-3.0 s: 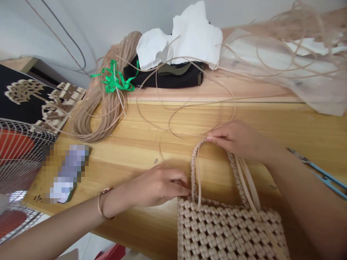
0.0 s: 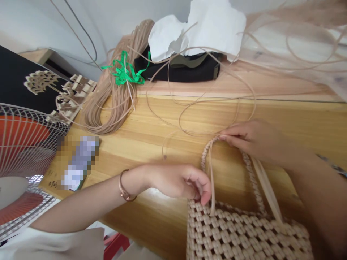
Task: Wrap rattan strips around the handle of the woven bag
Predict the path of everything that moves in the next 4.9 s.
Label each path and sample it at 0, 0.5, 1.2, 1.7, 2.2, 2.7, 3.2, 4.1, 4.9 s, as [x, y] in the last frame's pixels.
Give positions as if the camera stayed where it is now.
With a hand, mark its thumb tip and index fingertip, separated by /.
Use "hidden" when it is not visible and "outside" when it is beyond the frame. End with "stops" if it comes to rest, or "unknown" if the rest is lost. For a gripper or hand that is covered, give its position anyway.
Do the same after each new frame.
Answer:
woven rattan bag: [244, 233] [244, 233] outside outside [257, 258] [250, 248] [248, 248] [248, 245] [247, 243]
flat beige rattan strip: [212, 181] [213, 181] [219, 195] [219, 200] [213, 193] [211, 192] stops
left hand: [196, 198]/[203, 206] [202, 201]/[210, 210] [203, 238]/[224, 243] [204, 238]/[233, 250] [200, 224]/[233, 230] [197, 222]/[230, 226] [195, 218]/[228, 223] [191, 215]/[226, 231] [193, 214]/[223, 232]
right hand: [223, 135]/[219, 143] [222, 135]/[219, 143] [220, 139]/[219, 149] [221, 142]/[217, 151] unknown

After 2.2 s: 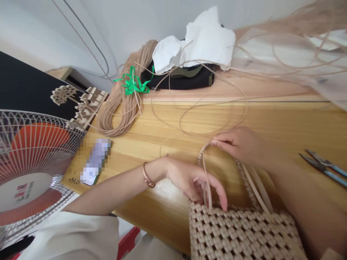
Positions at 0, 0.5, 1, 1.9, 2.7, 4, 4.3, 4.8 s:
woven rattan bag: [243, 231] [238, 225] [237, 225] stops
left hand: [196, 207]/[224, 212] [194, 205]/[222, 208] [193, 203]/[220, 206] [189, 201]/[218, 212] [191, 201]/[216, 213] [193, 201]/[218, 217] stops

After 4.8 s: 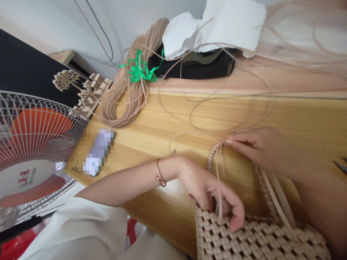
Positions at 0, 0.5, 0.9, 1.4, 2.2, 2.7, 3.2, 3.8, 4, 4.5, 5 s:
woven rattan bag: [257, 238] [258, 238] [259, 241] [260, 243] [263, 245] [260, 243] [246, 227] [257, 237] [253, 238] [252, 238] [250, 235]
flat beige rattan strip: [219, 186] [219, 186] [219, 187] [220, 187] [219, 188] [218, 187] [219, 183] [217, 191] [216, 188] [227, 200] [221, 164]
left hand: [205, 209]/[234, 229] [205, 209]/[234, 229] [204, 208]/[235, 232] [203, 208]/[252, 224] [214, 214]/[259, 235] [214, 213]/[253, 219] [212, 215]/[243, 207] [229, 248]/[232, 239] [230, 231]/[227, 233] unknown

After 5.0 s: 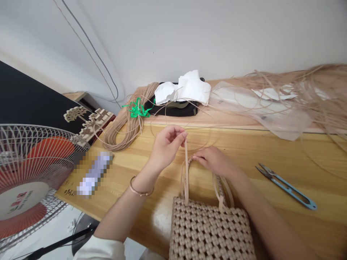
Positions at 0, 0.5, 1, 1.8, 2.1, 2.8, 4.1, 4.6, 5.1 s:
flat beige rattan strip: [187, 170] [193, 174] [189, 182] [193, 176] [193, 175] [195, 170] [194, 166] [194, 181] [194, 184]
left hand: [187, 134]/[186, 137] [189, 143]/[191, 146] [189, 220]/[187, 172] [201, 194]/[197, 192] [199, 188]/[192, 195] [197, 184]/[185, 193] [198, 181]/[191, 195] [191, 198]/[185, 175] [194, 219]/[189, 195]
right hand: [194, 158]/[196, 165] [198, 154]/[198, 160] [201, 152]/[204, 160] [207, 149]/[209, 156] [207, 151]/[210, 158] [207, 152]/[209, 158] [208, 149]/[210, 155] [209, 149]/[211, 156] [212, 148]/[214, 157]

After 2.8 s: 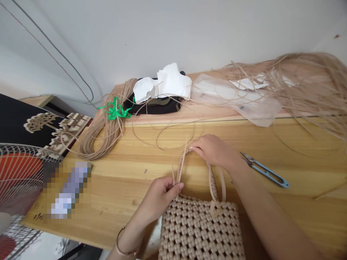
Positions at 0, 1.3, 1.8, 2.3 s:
flat beige rattan strip: [181, 168] [180, 165] [181, 179] [180, 183]
left hand: [183, 183]/[172, 194] [183, 180]/[179, 195] [177, 199]/[171, 175] [181, 221]/[177, 196]

